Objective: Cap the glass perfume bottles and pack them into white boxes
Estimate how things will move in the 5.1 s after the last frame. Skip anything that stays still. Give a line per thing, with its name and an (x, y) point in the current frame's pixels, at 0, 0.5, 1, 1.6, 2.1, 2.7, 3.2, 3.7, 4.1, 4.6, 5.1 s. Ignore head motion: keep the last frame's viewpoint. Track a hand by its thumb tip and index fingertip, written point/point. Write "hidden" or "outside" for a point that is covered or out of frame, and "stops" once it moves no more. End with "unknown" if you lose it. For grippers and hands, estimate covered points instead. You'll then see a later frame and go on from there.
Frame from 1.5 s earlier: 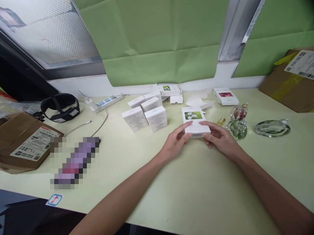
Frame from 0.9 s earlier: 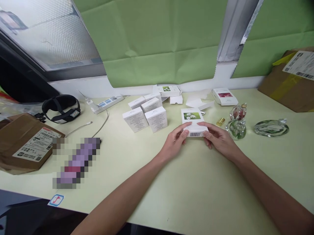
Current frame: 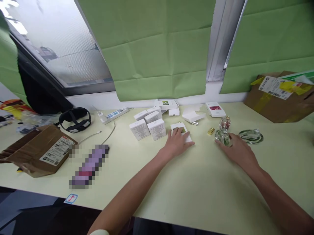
white perfume box with green flower print: (181, 132) (174, 138) (175, 140) stops
clear oval glass perfume bottle: (223, 138) (205, 145) (201, 145) stops
plain white cardboard box liner: (192, 117) (192, 117) (192, 117) (192, 117) (192, 117) (224, 81) (208, 96) (195, 108) (196, 117) stops
small spray nozzle: hidden hidden hidden hidden hidden (196, 106) (197, 110) (197, 117) (204, 132) (208, 135) (205, 139)
white perfume box with green flower print: (166, 103) (166, 103) (166, 103) (166, 103) (166, 102) (170, 105) (176, 105) (180, 106) stops
left hand: (194, 144)/(190, 133) (185, 150)/(186, 143) (179, 143)/(182, 139) (171, 106)/(172, 102) (171, 113)/(176, 104) (191, 105)/(193, 101) (194, 108)/(195, 106) (197, 118)/(196, 117) (205, 135)/(204, 132) (197, 145)/(199, 136) (199, 149)/(200, 139)
right hand: (218, 140)/(226, 137) (208, 147)/(206, 140) (232, 136)/(231, 129) (277, 87)/(288, 81) (204, 116)/(198, 112) (226, 94)/(227, 90) (212, 105)/(210, 104) (207, 110)/(204, 111) (206, 138)/(203, 133) (209, 138)/(207, 135) (208, 140)/(201, 137)

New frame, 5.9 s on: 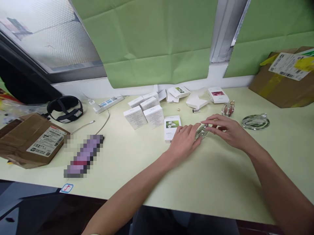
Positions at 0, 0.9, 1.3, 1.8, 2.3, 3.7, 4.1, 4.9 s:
clear oval glass perfume bottle: (200, 133) (201, 137) (200, 137) (200, 137) (194, 133) (194, 132) (195, 131) (197, 130)
left hand: (201, 137)/(200, 126) (199, 131)/(201, 124) (197, 129)/(204, 127) (198, 130)/(200, 127) (196, 129)/(195, 126) (180, 121)/(180, 114) (183, 131)/(177, 117) (197, 114)/(199, 111)
right hand: (208, 129)/(200, 124) (200, 131)/(198, 122) (197, 135)/(195, 121) (194, 144)/(194, 120) (196, 139)/(192, 126) (198, 136)/(194, 125) (199, 134)/(195, 123) (198, 133)/(200, 115)

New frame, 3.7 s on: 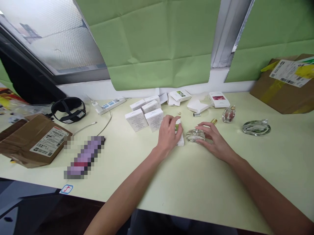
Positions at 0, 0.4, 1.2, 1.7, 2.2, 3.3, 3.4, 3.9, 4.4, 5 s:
plain white cardboard box liner: (197, 106) (197, 106) (197, 106) (197, 106) (197, 106) (197, 106) (197, 106) (197, 106) (196, 107) (189, 93)
silver perfume cap: (197, 115) (197, 115) (196, 114) (196, 114) (200, 112) hidden hidden (201, 127) stops
left hand: (181, 125)/(181, 118) (184, 135)/(178, 120) (198, 118)/(200, 115) (198, 114)/(202, 109) (203, 114)/(206, 110) (200, 129)/(211, 121) (202, 129)/(211, 121) (197, 131)/(202, 127) (182, 133)/(183, 127) (180, 97)/(181, 102)
right hand: (199, 140)/(195, 129) (200, 139)/(196, 127) (199, 138)/(201, 120) (200, 139)/(206, 117) (205, 136)/(212, 114) (200, 139)/(197, 123) (200, 138)/(197, 124) (198, 139)/(195, 125) (200, 111)/(201, 109) (202, 106)/(203, 109)

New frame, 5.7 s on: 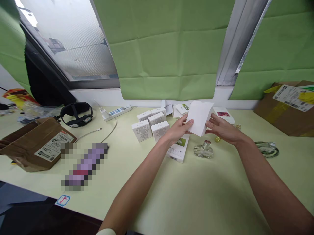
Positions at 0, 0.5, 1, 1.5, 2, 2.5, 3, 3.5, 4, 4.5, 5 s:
white perfume box with green flower print: (179, 148) (179, 148) (179, 148) (178, 148) (192, 130) (192, 130) (194, 133) (198, 135) stops
plain white cardboard box liner: (199, 117) (199, 119) (199, 120) (210, 113) (219, 105) (215, 106) (210, 109) (203, 111) (202, 113) (200, 115) (199, 117)
left hand: (196, 120)/(197, 113) (197, 122)/(197, 115) (195, 120)/(194, 112) (190, 150)/(188, 139) (197, 133)/(189, 113) (194, 130)/(192, 113) (192, 129)/(194, 123) (198, 133)/(194, 119) (197, 133)/(192, 122) (198, 131)/(195, 118) (196, 125)/(195, 120)
right hand: (205, 123)/(199, 113) (199, 130)/(202, 110) (201, 125)/(199, 113) (214, 116)/(214, 111) (223, 108)/(222, 107) (218, 111)/(218, 106) (216, 113)/(216, 108) (208, 117)/(208, 108) (207, 120)/(208, 110) (205, 121)/(204, 112) (203, 122)/(201, 118)

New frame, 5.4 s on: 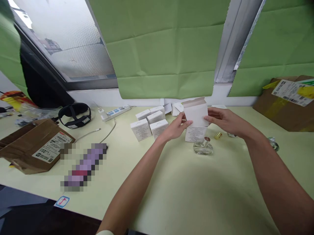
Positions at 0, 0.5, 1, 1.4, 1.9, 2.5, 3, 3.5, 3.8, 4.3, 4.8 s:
plain white cardboard box liner: (196, 113) (196, 113) (196, 113) (194, 113) (195, 115) (197, 118) (196, 120) (195, 121) (194, 121) (194, 121) (197, 121)
right hand: (204, 118)/(198, 113) (203, 119)/(199, 114) (203, 120)/(200, 114) (200, 119)/(199, 115) (200, 123)/(200, 119) (205, 116)/(201, 113) (200, 123)/(198, 121) (197, 127)/(197, 126) (197, 123)/(195, 124) (197, 120)/(197, 125) (200, 116)/(201, 119)

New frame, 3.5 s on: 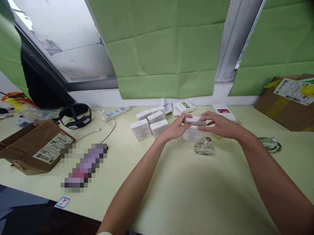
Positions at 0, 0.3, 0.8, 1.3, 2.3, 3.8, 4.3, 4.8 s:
clear oval glass perfume bottle: (204, 149) (204, 149) (204, 149) (204, 149) (204, 149) (202, 117) (199, 120) (197, 123)
plain white cardboard box liner: (195, 121) (194, 121) (194, 121) (197, 121) (196, 121) (198, 125) stops
silver perfume cap: (208, 140) (208, 140) (208, 140) (208, 140) (208, 140) (217, 108) (210, 112) (202, 116)
left hand: (191, 123)/(193, 119) (189, 125)/(193, 119) (190, 125)/(193, 117) (193, 124)/(196, 118) (189, 126)/(193, 124) (192, 130)/(193, 121) stops
right hand: (198, 127)/(198, 126) (198, 123)/(196, 124) (198, 120)/(198, 125) (201, 116)/(201, 119) (205, 114)/(204, 114) (209, 121)/(207, 118) (204, 122)/(203, 120) (201, 125)/(202, 124)

